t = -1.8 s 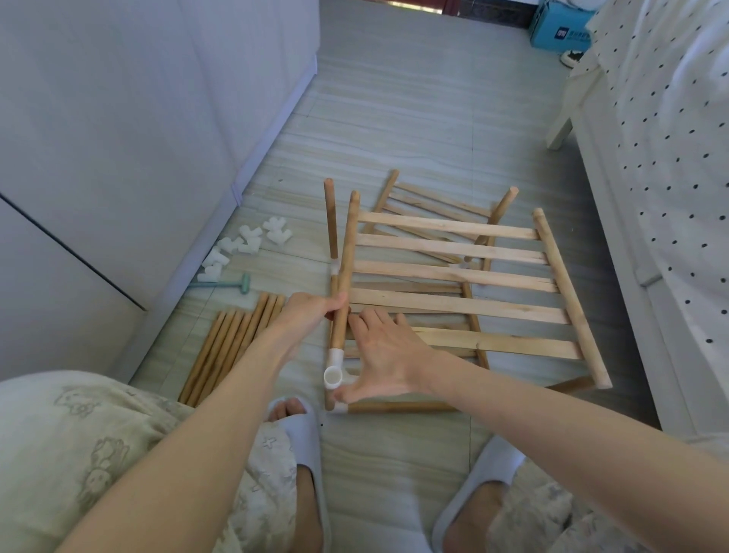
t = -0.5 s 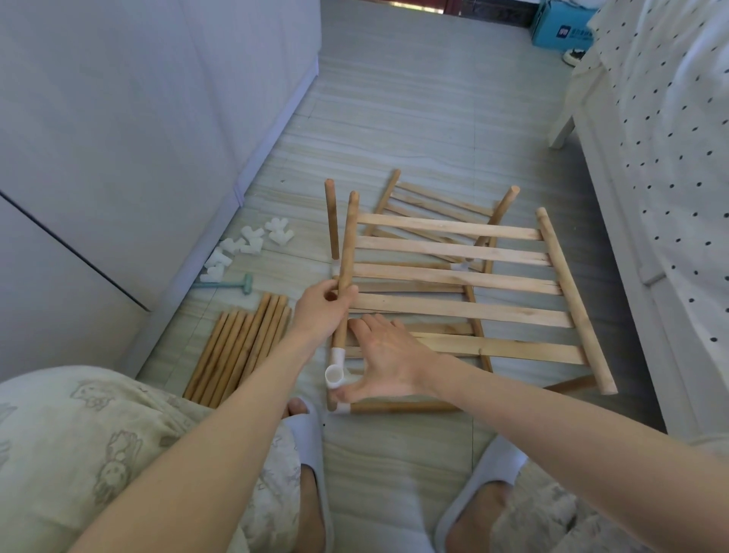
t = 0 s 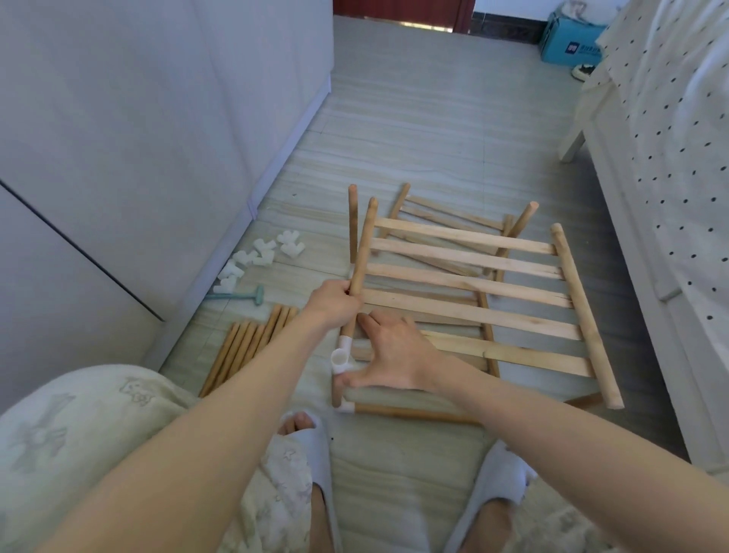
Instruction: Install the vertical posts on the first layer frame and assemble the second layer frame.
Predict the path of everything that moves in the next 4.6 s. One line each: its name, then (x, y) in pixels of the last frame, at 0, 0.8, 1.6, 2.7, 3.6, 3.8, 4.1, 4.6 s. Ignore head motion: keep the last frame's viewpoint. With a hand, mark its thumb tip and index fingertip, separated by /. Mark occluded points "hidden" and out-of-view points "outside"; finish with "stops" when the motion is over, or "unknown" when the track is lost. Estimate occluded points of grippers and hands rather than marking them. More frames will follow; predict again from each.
slatted wooden shelf panel: (469, 285) (455, 272) (441, 261) (456, 278) stops
white plastic corner connector: (293, 249) (293, 249) (308, 258) (357, 163) (355, 173) (358, 169) (357, 178) (358, 177)
left hand: (359, 298)/(364, 301) (289, 258)/(289, 248) (303, 256)/(302, 252) (359, 170)/(359, 151) (355, 170)/(354, 149) (352, 168)/(352, 155) (353, 179)/(348, 169) (362, 189)/(351, 176)
right hand: (336, 380)/(356, 331) (349, 193)/(345, 169) (349, 192)/(343, 177) (365, 151)/(362, 152) (360, 161)/(363, 157) (366, 151)/(367, 148) (362, 164)/(360, 155) (356, 167)/(355, 158)

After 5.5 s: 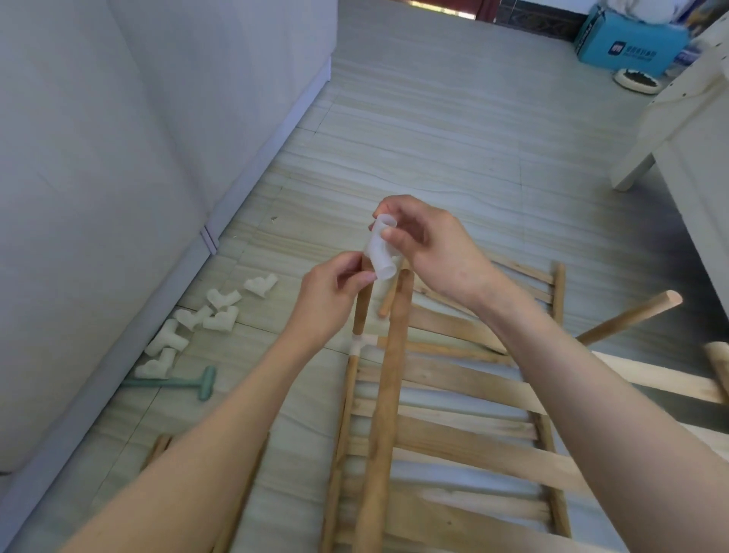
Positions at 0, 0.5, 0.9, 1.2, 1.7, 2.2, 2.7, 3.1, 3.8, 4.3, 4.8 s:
slatted wooden shelf panel: (558, 470) (558, 470) (558, 470) (558, 470) (558, 470) (558, 470) (558, 470) (558, 470) (565, 462) (547, 452) (553, 456)
white plastic corner connector: (382, 246) (383, 250) (385, 258) (387, 260) (373, 266) (377, 253) (378, 256) (382, 254) (375, 246) (370, 245) (372, 255)
left hand: (371, 273)/(375, 274) (371, 269)/(383, 265) (374, 269)/(384, 269) (378, 268)/(392, 266) (366, 272)/(381, 267) (365, 270)/(384, 258) (365, 244)/(393, 247) (370, 254)/(388, 266) (374, 234)/(390, 233) (364, 234)/(384, 240) (368, 246)/(385, 245)
right hand: (382, 225)/(371, 220) (378, 234)/(367, 224) (373, 237)/(361, 230) (374, 242)/(366, 241) (344, 233)/(366, 242) (392, 253)/(380, 243) (392, 258)/(385, 256) (396, 256)/(388, 249) (374, 297)/(385, 306) (349, 307)/(364, 311) (351, 315)/(364, 316)

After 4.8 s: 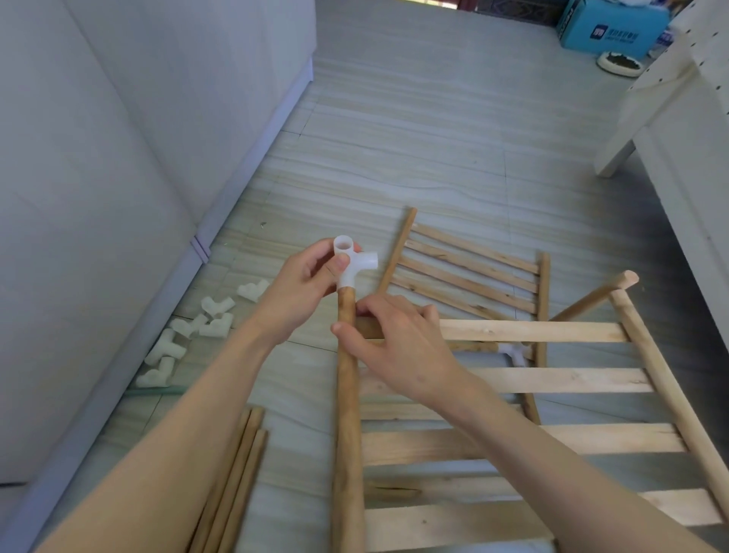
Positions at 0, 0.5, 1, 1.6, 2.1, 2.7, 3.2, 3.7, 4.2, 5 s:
slatted wooden shelf panel: (518, 441) (511, 450) (506, 451) (511, 450) (505, 448) (510, 447) (509, 440) (519, 425) (516, 391) (552, 382)
white plastic corner connector: (351, 261) (375, 250) (372, 255) (364, 263) (357, 263) (355, 263) (350, 261) (347, 259) (319, 314) outside
left hand: (346, 253)/(362, 251) (368, 241)/(387, 236) (344, 234)/(389, 247) (330, 234)/(373, 255) (331, 242)/(361, 247) (329, 257)/(360, 258) (335, 261)/(359, 256) (345, 268)/(349, 254) (323, 313)/(316, 298) outside
right hand: (331, 320)/(345, 320) (343, 301)/(360, 310) (348, 303)/(358, 317) (340, 319)/(357, 325) (353, 340)/(372, 241) (362, 334)/(379, 279) (349, 333)/(356, 261) (358, 335)/(360, 271) (338, 429)/(371, 389) outside

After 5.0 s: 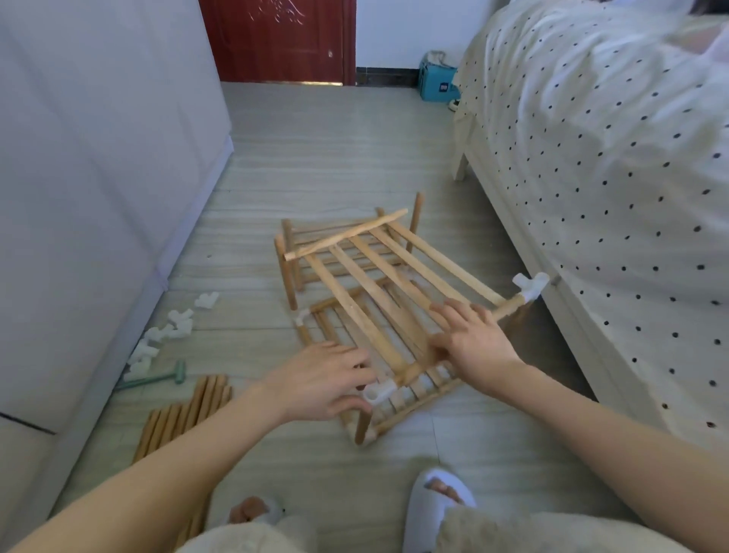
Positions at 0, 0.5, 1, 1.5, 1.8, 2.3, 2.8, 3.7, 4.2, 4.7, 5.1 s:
slatted wooden shelf panel: (393, 285) (373, 273) (371, 274) (369, 274) (366, 276) (375, 272) (402, 266) (402, 266) (402, 266) (381, 268) (374, 271)
white plastic corner connector: (377, 392) (453, 369) (455, 370) (454, 370) (454, 369) (490, 338) stops
round wooden rod: hidden hidden hidden hidden hidden hidden (205, 425) (211, 464) (184, 420) (309, 359) (359, 348)
left hand: (374, 407)/(359, 389) (461, 383)/(447, 356) (463, 388)/(459, 320) (466, 386)/(459, 321) (469, 388)/(454, 322) (373, 339)/(389, 302) (306, 384)/(318, 365) (228, 435)/(214, 431) (202, 386)/(209, 386) (367, 353)/(368, 333) (413, 348)/(412, 335)
right hand: (444, 352)/(422, 338) (460, 314)/(466, 295) (463, 296)/(452, 317) (464, 300)/(469, 326) (464, 296)/(461, 321) (475, 276)/(468, 300) (332, 365)/(334, 339) (267, 433)/(259, 409) (265, 385)/(273, 390) (485, 294)/(482, 288) (488, 311)/(476, 309)

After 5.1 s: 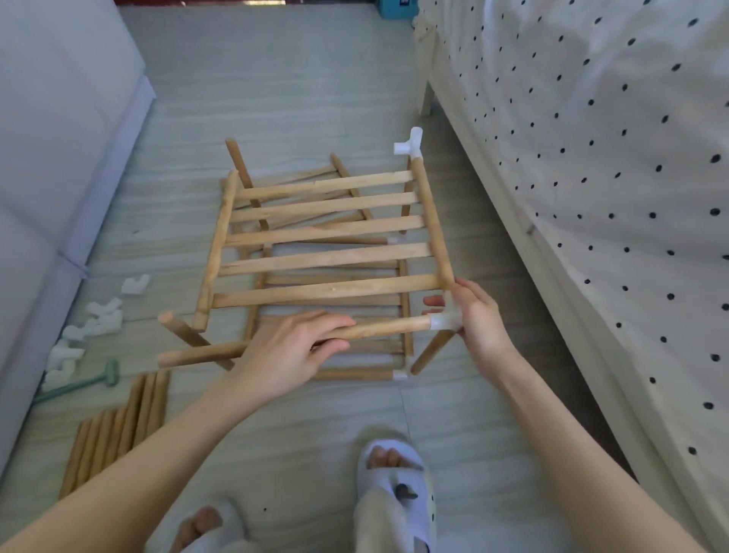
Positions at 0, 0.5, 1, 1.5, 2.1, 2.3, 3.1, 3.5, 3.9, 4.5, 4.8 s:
slatted wooden shelf panel: (327, 234) (324, 232) (329, 234) (355, 226) stops
round wooden rod: (296, 340) (301, 327) (303, 331) (323, 318) (341, 315) (341, 315) (341, 315) (341, 315) (341, 315) (341, 324) (343, 323)
white plastic corner connector: (58, 376) (58, 376) (58, 376) (58, 376) (58, 376) (58, 376) (45, 355) (33, 332) (85, 329) (146, 306) (155, 303)
left hand: (355, 339)/(358, 319) (380, 330)/(372, 320) (374, 326)/(376, 313) (207, 366)/(228, 358) (70, 414)/(53, 386) (84, 388)/(56, 365) (38, 364)/(31, 326) (31, 364)/outside (92, 343)/(89, 315) (137, 299)/(137, 288) (151, 301)/(151, 293)
right hand: (449, 281)/(434, 280) (441, 265)/(425, 280) (440, 277)/(422, 285) (287, 346)/(298, 338) (187, 432)/(173, 404) (208, 434)/(192, 406) (118, 356)/(118, 371) (75, 320)/(74, 321) (112, 327)/(112, 324) (209, 318)/(221, 310) (207, 327)/(226, 333)

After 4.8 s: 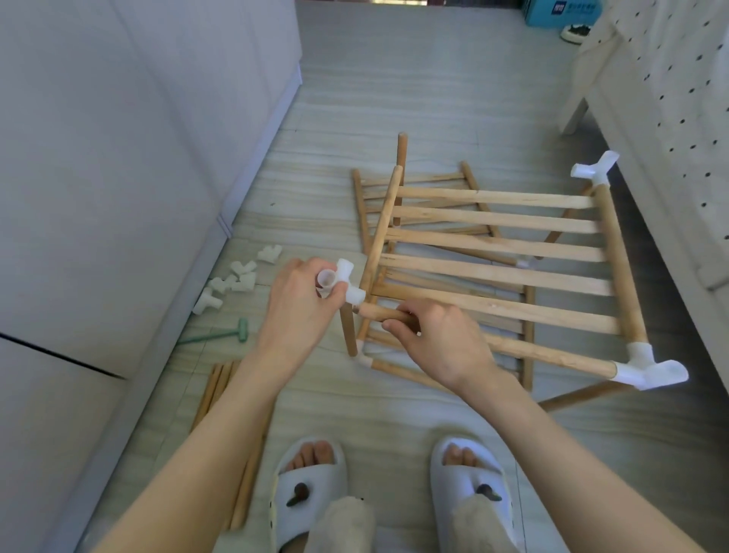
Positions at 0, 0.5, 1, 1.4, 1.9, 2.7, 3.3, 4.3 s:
round wooden rod: (487, 341) (489, 339) (489, 340) (490, 339) (490, 340) (498, 338) (505, 335) (513, 346)
white plastic corner connector: (339, 282) (336, 281) (343, 281) (344, 287) (342, 284) (358, 292) (359, 292) (365, 330)
left hand: (338, 279)/(336, 271) (337, 278)/(332, 279) (346, 286)/(336, 280) (355, 294)/(346, 270) (351, 272)/(328, 289) (373, 283)/(341, 300) (357, 314)/(356, 297) (375, 285)/(382, 314)
right hand: (384, 316)/(399, 326) (386, 311)/(397, 318) (387, 311)/(396, 317) (387, 310)/(396, 316) (387, 312)/(399, 319) (390, 312)/(404, 325) (371, 303)/(371, 288) (365, 338)/(369, 320)

